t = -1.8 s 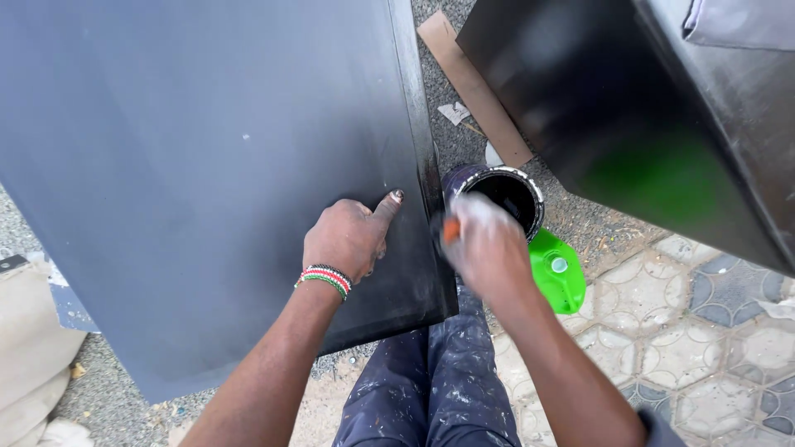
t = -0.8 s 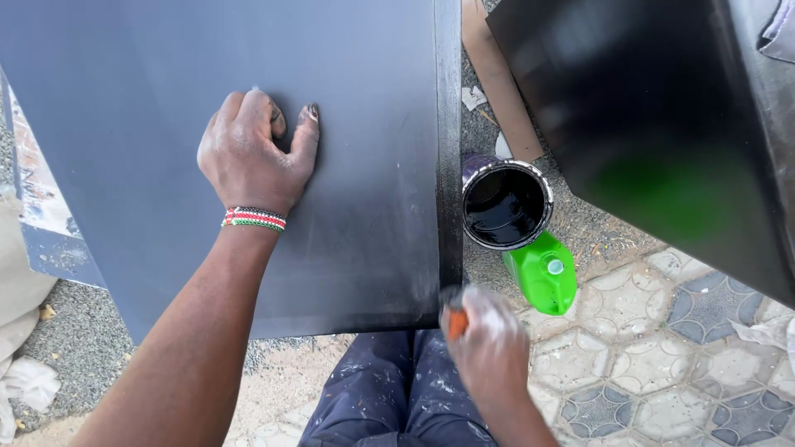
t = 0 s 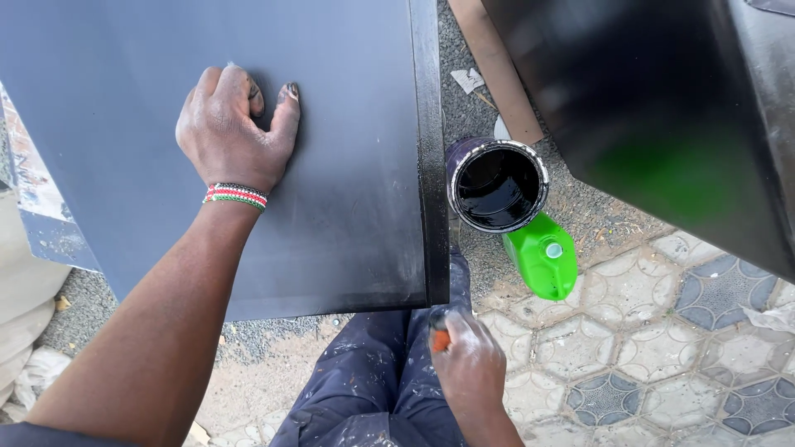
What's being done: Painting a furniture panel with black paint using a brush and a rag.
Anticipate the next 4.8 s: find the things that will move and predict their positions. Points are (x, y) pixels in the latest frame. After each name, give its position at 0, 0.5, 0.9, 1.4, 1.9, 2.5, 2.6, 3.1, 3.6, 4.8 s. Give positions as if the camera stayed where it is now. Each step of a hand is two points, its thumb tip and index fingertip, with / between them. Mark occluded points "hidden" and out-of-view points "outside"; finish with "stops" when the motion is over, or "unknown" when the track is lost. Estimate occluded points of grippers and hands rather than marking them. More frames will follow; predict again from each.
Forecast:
orange rag pad soaked in black paint: (439, 333) (498, 242) (478, 66) (417, 146) (364, 228) (467, 274) (492, 222) (491, 172) (497, 188) (494, 184)
left hand: (286, 90)/(249, 116) (277, 90)/(245, 117) (286, 95)/(257, 115) (241, 126)/(217, 151) (245, 75)/(235, 104) (313, 157)/(303, 194) (419, 241)/(415, 262) (475, 259)/(462, 232) (460, 227)/(450, 220) (474, 250)/(490, 241)
right hand: (446, 329)/(448, 335) (500, 241)/(508, 228) (474, 64)/(478, 48) (428, 110)/(436, 124) (359, 220)/(369, 221) (463, 264)/(477, 264) (487, 214)/(492, 225) (492, 180)/(494, 176) (501, 182)/(499, 181) (503, 188)/(491, 163)

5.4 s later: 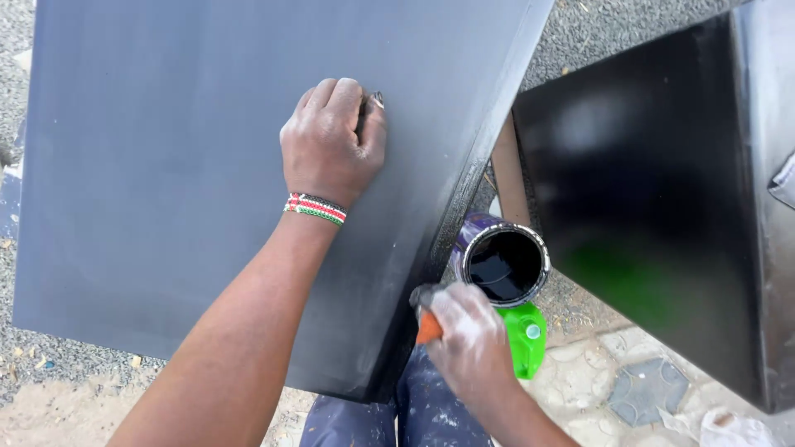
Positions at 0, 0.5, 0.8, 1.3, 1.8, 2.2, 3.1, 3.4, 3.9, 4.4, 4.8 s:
orange rag pad soaked in black paint: (426, 313) (414, 335) (441, 268) outside (492, 128) outside (360, 404) (402, 433) (461, 278) (396, 384) (404, 326)
left hand: (367, 104)/(354, 122) (375, 106)/(359, 117) (372, 105)/(361, 111) (377, 111)/(360, 122) (384, 122)/(367, 127) (379, 111)/(363, 118) (392, 115)/(369, 112) (389, 117)/(362, 129) (403, 110)/(366, 126) (404, 110)/(372, 125) (402, 107)/(373, 125)
right hand: (438, 317)/(438, 309) (424, 330)/(428, 333) (447, 257)/(453, 278) outside (508, 117)/(511, 129) outside (368, 410)/(371, 396) (389, 430)/(406, 421) (472, 292)/(465, 279) (399, 375)/(391, 358) (397, 305)/(393, 290)

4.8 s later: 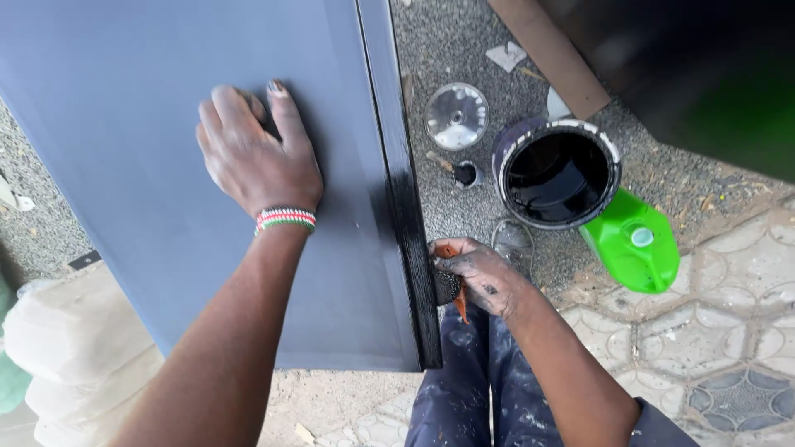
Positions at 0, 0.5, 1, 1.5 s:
orange rag pad soaked in black paint: (447, 283) (435, 159) (435, 2) outside
left hand: (272, 90)/(257, 123) (281, 96)/(264, 126) (289, 107)/(271, 131) (296, 106)/(275, 135)
right hand: (431, 266)/(426, 251) (410, 141)/(409, 125) outside outside

